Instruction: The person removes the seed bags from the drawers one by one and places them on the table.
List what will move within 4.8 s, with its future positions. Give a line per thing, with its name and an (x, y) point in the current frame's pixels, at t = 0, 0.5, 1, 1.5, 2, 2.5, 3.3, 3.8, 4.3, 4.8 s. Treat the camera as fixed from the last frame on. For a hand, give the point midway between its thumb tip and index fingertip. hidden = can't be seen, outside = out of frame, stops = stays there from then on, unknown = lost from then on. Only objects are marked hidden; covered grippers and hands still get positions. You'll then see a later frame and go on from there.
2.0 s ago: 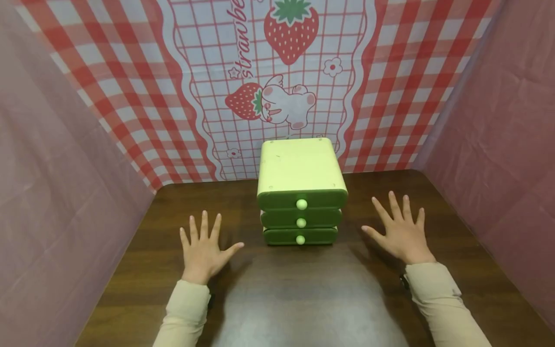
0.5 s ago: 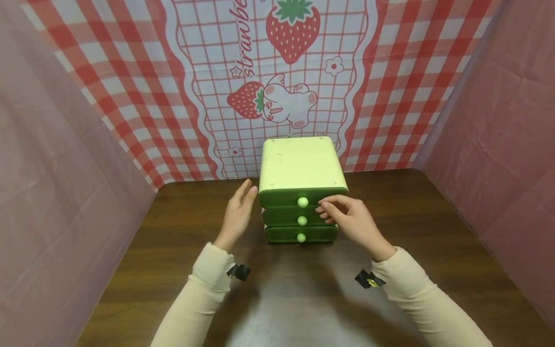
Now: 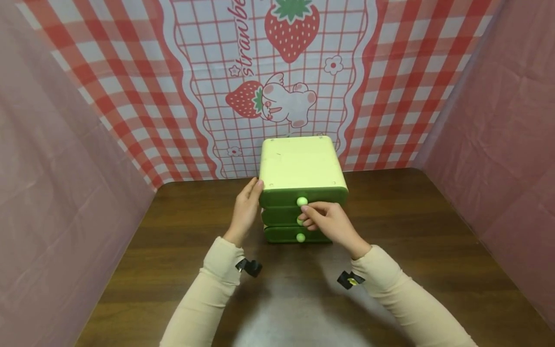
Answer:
green drawer with round knob: (303, 197) (303, 197) (303, 197) (303, 204) (305, 218) (308, 231) (309, 253) stops
right hand: (305, 209) (304, 203) (304, 204) (305, 211) (306, 225) (309, 239) (311, 261) (311, 264) (323, 274) (340, 217)

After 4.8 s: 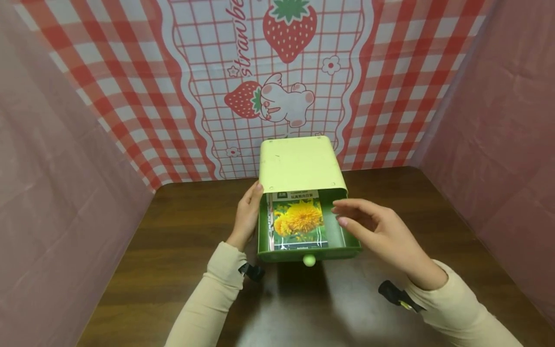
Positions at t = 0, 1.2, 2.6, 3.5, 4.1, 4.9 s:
right hand: (339, 215) (313, 211) (306, 211) (312, 204) (308, 221) (324, 214)

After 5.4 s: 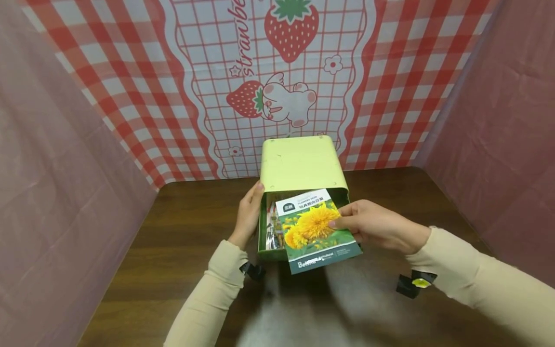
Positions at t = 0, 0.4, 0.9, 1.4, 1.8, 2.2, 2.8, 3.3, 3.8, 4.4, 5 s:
yellow sunflower seed bag: (315, 228) (322, 228) (356, 166) (375, 159) (368, 170) (361, 186) (359, 196) stops
right hand: (331, 224) (343, 225) (379, 172) (397, 163) (387, 172) (379, 186) (373, 196) (367, 203) (365, 208) (366, 196) (353, 167)

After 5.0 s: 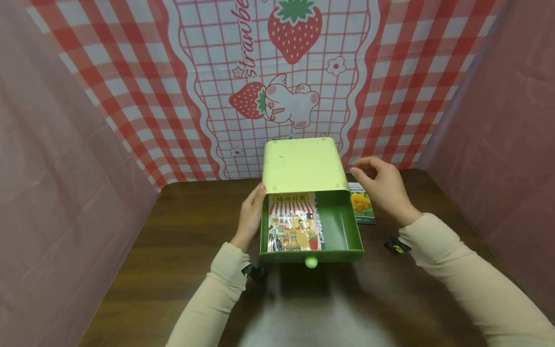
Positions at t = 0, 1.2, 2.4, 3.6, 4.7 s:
pink cartoon shop seed bag: (293, 223) (293, 223) (291, 223) (291, 222) (307, 234)
right hand: (356, 169) (307, 221) (311, 204) (313, 221) (330, 229)

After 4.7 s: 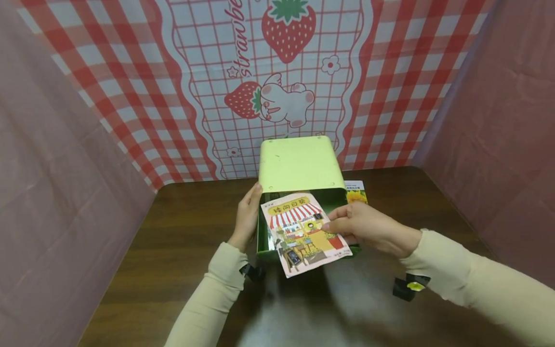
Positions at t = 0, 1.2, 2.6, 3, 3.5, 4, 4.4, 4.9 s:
pink cartoon shop seed bag: (304, 232) (378, 152) (378, 198) stops
right hand: (326, 227) (403, 157) (403, 195) (398, 201) (395, 206) (392, 183) (374, 167) (329, 193)

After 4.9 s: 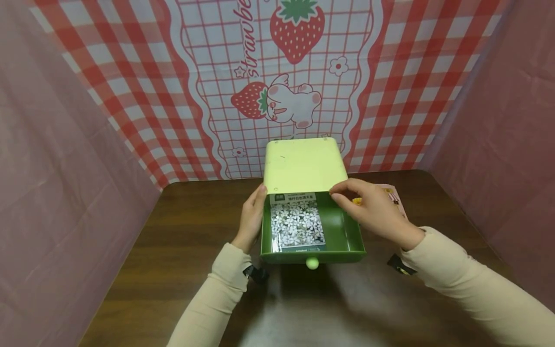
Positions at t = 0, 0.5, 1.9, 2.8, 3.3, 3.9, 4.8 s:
white flower seed bag: (297, 223) (297, 223) (292, 223) (293, 223) (293, 223) (296, 219) (308, 233)
right hand: (335, 195) (310, 212) (310, 211) (320, 206) (319, 225) (321, 219) (335, 228)

